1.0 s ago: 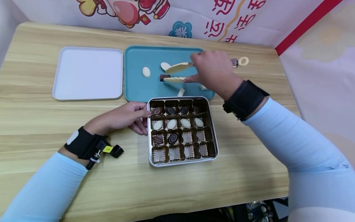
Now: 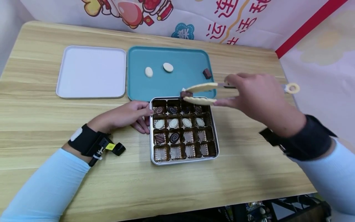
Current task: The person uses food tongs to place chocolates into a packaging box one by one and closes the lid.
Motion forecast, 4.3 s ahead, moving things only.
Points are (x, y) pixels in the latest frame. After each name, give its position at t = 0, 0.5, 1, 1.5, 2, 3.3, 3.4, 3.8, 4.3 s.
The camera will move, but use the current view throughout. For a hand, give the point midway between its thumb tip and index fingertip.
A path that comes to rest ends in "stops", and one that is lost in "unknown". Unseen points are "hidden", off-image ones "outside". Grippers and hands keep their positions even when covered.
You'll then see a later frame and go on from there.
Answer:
cream-tipped food tongs: (227, 93) (235, 128) (229, 127) (222, 122) (241, 108) (220, 81) (220, 79) (224, 86) (223, 86)
brown rectangular chocolate: (186, 94) (192, 134) (190, 134) stops
brown rectangular chocolate: (207, 73) (207, 73) (207, 73) (207, 73) (207, 73) (207, 73) (207, 73) (189, 82) (191, 81)
right hand: (217, 96) (224, 133) (221, 134) (208, 126) (223, 111) (220, 85) (220, 83) (218, 89) (219, 87)

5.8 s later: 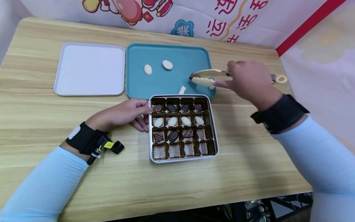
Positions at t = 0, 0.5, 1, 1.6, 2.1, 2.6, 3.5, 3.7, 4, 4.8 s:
cream-tipped food tongs: (229, 78) (250, 118) (243, 124) (234, 119) (244, 118) (210, 78) (199, 77) (203, 82) (211, 77) (207, 77)
brown rectangular chocolate: (194, 77) (204, 124) (202, 133) (203, 134) (201, 133) stops
white oval chocolate: (168, 65) (168, 65) (168, 65) (168, 65) (168, 65) (168, 65) (168, 69) (173, 72) (178, 71) (177, 73)
right hand: (222, 83) (241, 121) (234, 131) (222, 122) (228, 125) (201, 80) (193, 79) (199, 83) (207, 79) (201, 81)

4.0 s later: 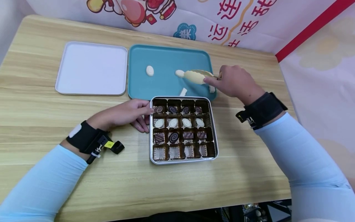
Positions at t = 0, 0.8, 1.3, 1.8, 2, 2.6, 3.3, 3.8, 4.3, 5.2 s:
cream-tipped food tongs: (212, 80) (209, 80) (217, 119) (207, 135) (205, 132) (201, 128) (204, 83) (185, 71) (185, 67) (226, 117)
white oval chocolate: (180, 73) (180, 75) (173, 119) (165, 146) (163, 145) (164, 151) stops
white oval chocolate: (150, 70) (150, 70) (150, 70) (150, 70) (150, 70) (150, 70) (150, 70) (150, 70) (151, 65) (186, 118)
right hand: (209, 81) (203, 83) (207, 119) (198, 139) (195, 136) (192, 131) (192, 85) (176, 74) (177, 71) (219, 118)

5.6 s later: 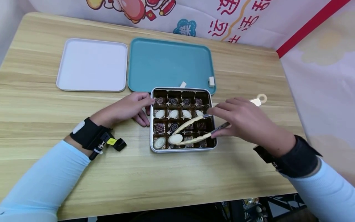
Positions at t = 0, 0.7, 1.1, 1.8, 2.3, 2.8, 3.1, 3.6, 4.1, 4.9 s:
cream-tipped food tongs: (214, 123) (207, 115) (218, 104) (248, 89) (243, 87) (228, 87) (226, 85) (228, 84) (227, 91) (227, 83)
white oval chocolate: (175, 139) (173, 146) stops
white rectangular chocolate: (211, 81) (211, 81) (211, 81) (211, 81) (211, 77) (196, 77) (196, 77) (194, 80) (194, 80) (196, 78)
right hand: (206, 125) (199, 120) (211, 108) (237, 91) (232, 89) (222, 89) (223, 87) (224, 85) (219, 91) (225, 85)

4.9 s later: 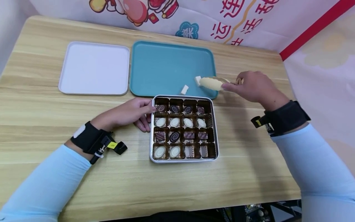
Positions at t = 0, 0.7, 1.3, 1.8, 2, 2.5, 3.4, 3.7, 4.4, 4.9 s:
cream-tipped food tongs: (230, 86) (232, 84) (236, 106) (235, 143) (233, 144) (226, 140) (222, 78) (216, 80) (222, 81) (232, 87)
white rectangular chocolate: (199, 81) (200, 79) (191, 101) (192, 148) stops
white rectangular chocolate: (185, 90) (185, 90) (185, 90) (185, 90) (185, 90) (185, 90) (185, 90) (183, 91) (195, 86) (198, 84)
right hand: (228, 88) (224, 87) (224, 108) (221, 147) (220, 149) (212, 144) (208, 86) (205, 86) (218, 82) (222, 90)

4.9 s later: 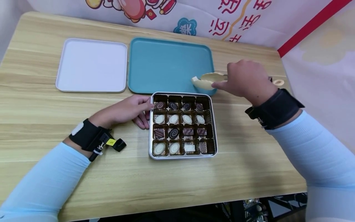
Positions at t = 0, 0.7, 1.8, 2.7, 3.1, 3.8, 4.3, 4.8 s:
cream-tipped food tongs: (230, 81) (235, 77) (254, 137) (246, 117) (235, 78) (230, 89) stops
white rectangular chocolate: (196, 80) (199, 80) (208, 146) (203, 147) stops
left hand: (150, 109) (151, 109) (151, 107) (151, 107) (152, 108) (150, 109) (149, 108) (106, 96)
right hand: (221, 85) (223, 82) (237, 145) (231, 118) (227, 73) (228, 81) (241, 81) (248, 82)

